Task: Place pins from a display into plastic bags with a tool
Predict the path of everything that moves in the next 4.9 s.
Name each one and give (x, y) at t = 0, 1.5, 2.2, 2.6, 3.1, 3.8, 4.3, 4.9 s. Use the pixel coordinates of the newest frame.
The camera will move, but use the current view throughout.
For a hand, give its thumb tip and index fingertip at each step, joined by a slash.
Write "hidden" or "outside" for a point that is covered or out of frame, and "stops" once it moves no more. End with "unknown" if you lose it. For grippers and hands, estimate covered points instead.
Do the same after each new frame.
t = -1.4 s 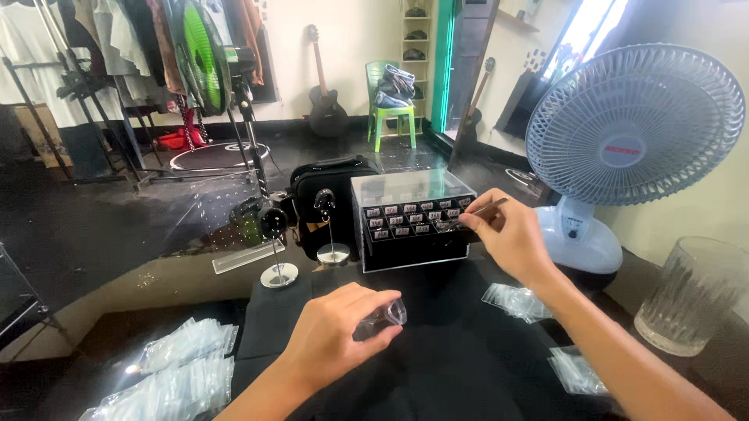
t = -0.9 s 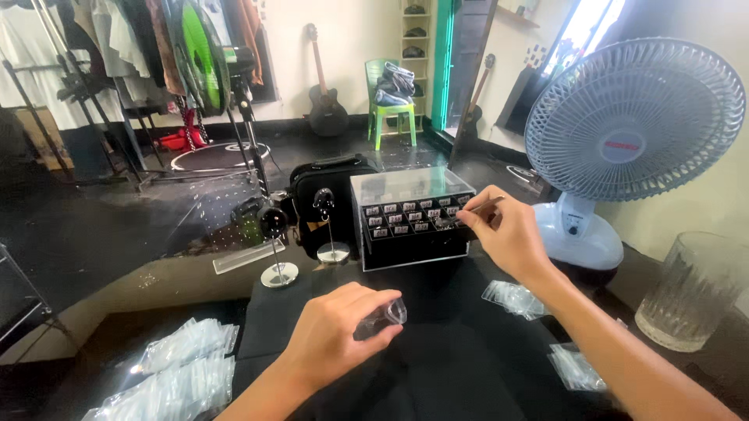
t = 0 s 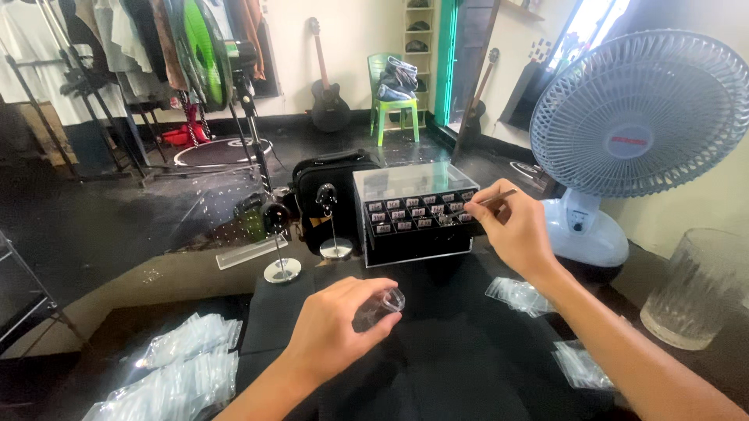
metal tweezers: (482, 203) (427, 281) (427, 281) (422, 286) (436, 276) (434, 278) (454, 278) hidden
small clear plastic bag: (380, 309) (396, 316) (396, 320) (396, 321) (397, 307) (401, 304) (458, 298) (504, 274)
left hand: (395, 316)/(395, 287) (393, 300)/(391, 307) (390, 299)/(391, 308) (394, 305)/(393, 312) (391, 293)/(396, 294) (392, 303)/(389, 309) (404, 318)/(402, 322) (238, 303)/(242, 301)
right hand: (470, 205)/(475, 210) (401, 299)/(405, 305) (400, 298)/(406, 305) (399, 301)/(402, 309) (410, 290)/(408, 289) (407, 293)/(402, 294) (448, 294)/(447, 297) (494, 288)/(487, 260)

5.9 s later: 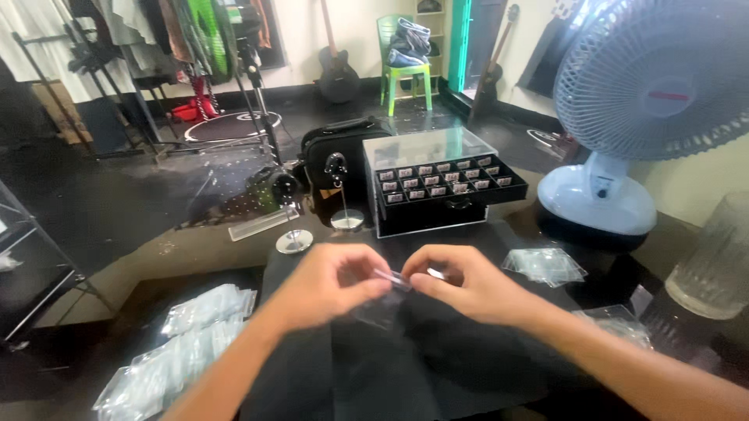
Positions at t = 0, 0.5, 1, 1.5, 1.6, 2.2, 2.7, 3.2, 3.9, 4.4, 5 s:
metal tweezers: (435, 274) (440, 272) (432, 274) (434, 272) (437, 270) (437, 267) (443, 239) (512, 174) (496, 167) (498, 165) (450, 226)
small clear plastic bag: (382, 299) (402, 305) (402, 317) (404, 295) (402, 295) (403, 295) (395, 282) (394, 284) (399, 286) (398, 286) (393, 278)
small metal pin: hidden hidden hidden hidden hidden hidden hidden hidden hidden (458, 187) (382, 288)
left hand: (389, 291)/(393, 280) (411, 296)/(405, 262) (412, 297)/(409, 303) (411, 305)/(413, 283) (409, 310)/(415, 278) (409, 302)/(409, 276) (407, 294)/(401, 261) (407, 293)/(399, 264) (410, 298)/(404, 271) (410, 297)/(403, 269) (403, 290)/(400, 265)
right hand: (411, 280)/(401, 278) (414, 291)/(413, 301) (416, 289)/(437, 295) (408, 287)/(429, 289) (406, 288)/(427, 291) (409, 286)/(434, 292) (431, 248)/(416, 270) (496, 167)/(510, 179) (475, 174)/(485, 180) (484, 163)/(489, 172) (439, 228)/(447, 230)

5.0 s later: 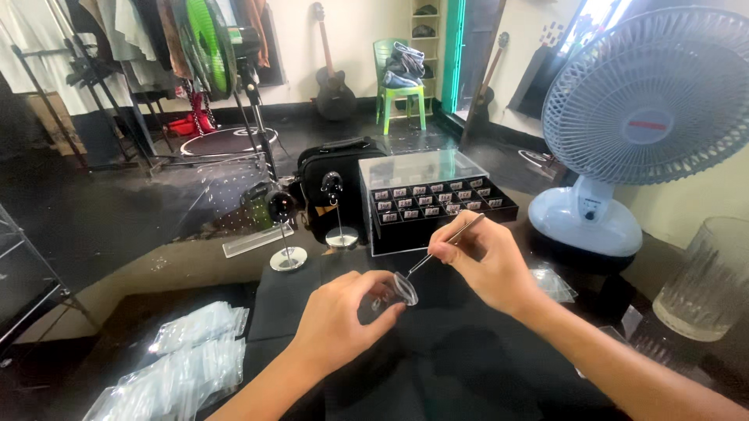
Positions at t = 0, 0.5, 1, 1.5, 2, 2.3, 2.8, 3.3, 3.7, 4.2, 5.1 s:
metal tweezers: (445, 244) (446, 244) (429, 275) (424, 271) (422, 277) (421, 278) (429, 273) (429, 271) (441, 269) (524, 253) (459, 313)
small clear plastic bag: (389, 296) (388, 294) (407, 308) (410, 317) (402, 312) (401, 314) (402, 307) (408, 308) (447, 290) (529, 273) hidden
small metal pin: (377, 305) (391, 314) (405, 324) (409, 332) hidden hidden hidden (405, 325) hidden hidden hidden
left hand: (398, 308)/(395, 283) (403, 303)/(396, 282) (396, 289)/(402, 303) (400, 299)/(398, 311) (390, 294)/(392, 304) (399, 294)/(396, 301) (392, 286)/(395, 297) (397, 286)/(404, 287) (407, 312)/(398, 325) (362, 301)/(363, 309) (192, 315)/(189, 314)
right hand: (434, 247)/(441, 249) (468, 219)/(458, 239) (413, 283)/(418, 293) (406, 296)/(416, 303) (407, 290)/(417, 299) (403, 293)/(409, 297) (410, 285)/(411, 287) (406, 286)/(407, 292) (435, 279)/(435, 283) (526, 270)/(530, 265) (457, 322)/(464, 320)

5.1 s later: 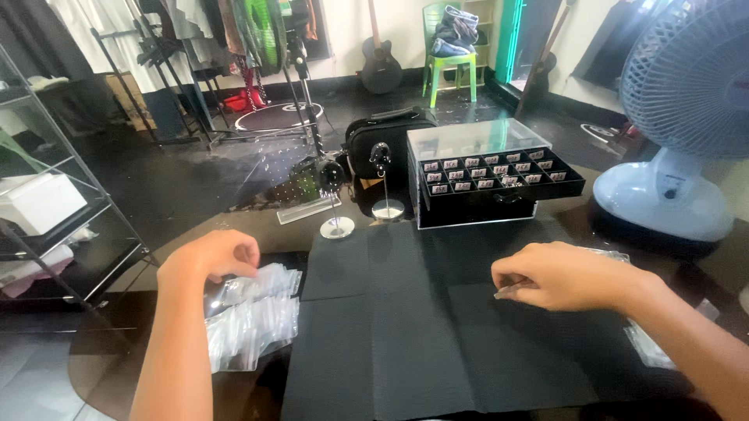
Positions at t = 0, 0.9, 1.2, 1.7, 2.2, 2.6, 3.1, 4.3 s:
metal tweezers: (510, 289) (500, 297) (484, 290) (506, 247) (486, 272) (488, 268) (485, 258) (563, 163)
small clear plastic bag: (243, 282) (268, 255) (327, 269) (456, 281) (457, 297) (449, 282) (458, 286) (452, 269)
left hand: (254, 273)/(251, 272) (276, 250)/(283, 244) (332, 263)/(339, 240) (477, 269)/(478, 257) (469, 283)/(460, 279) (473, 310)/(465, 267) (461, 280)/(456, 275) (463, 287)/(464, 247)
right hand: (508, 298)/(516, 297) (508, 302)/(493, 300) (480, 295)/(470, 295) (476, 252)/(474, 274) (476, 285)/(469, 286) (473, 278)/(467, 272) (475, 264)/(491, 268) (538, 160)/(554, 173)

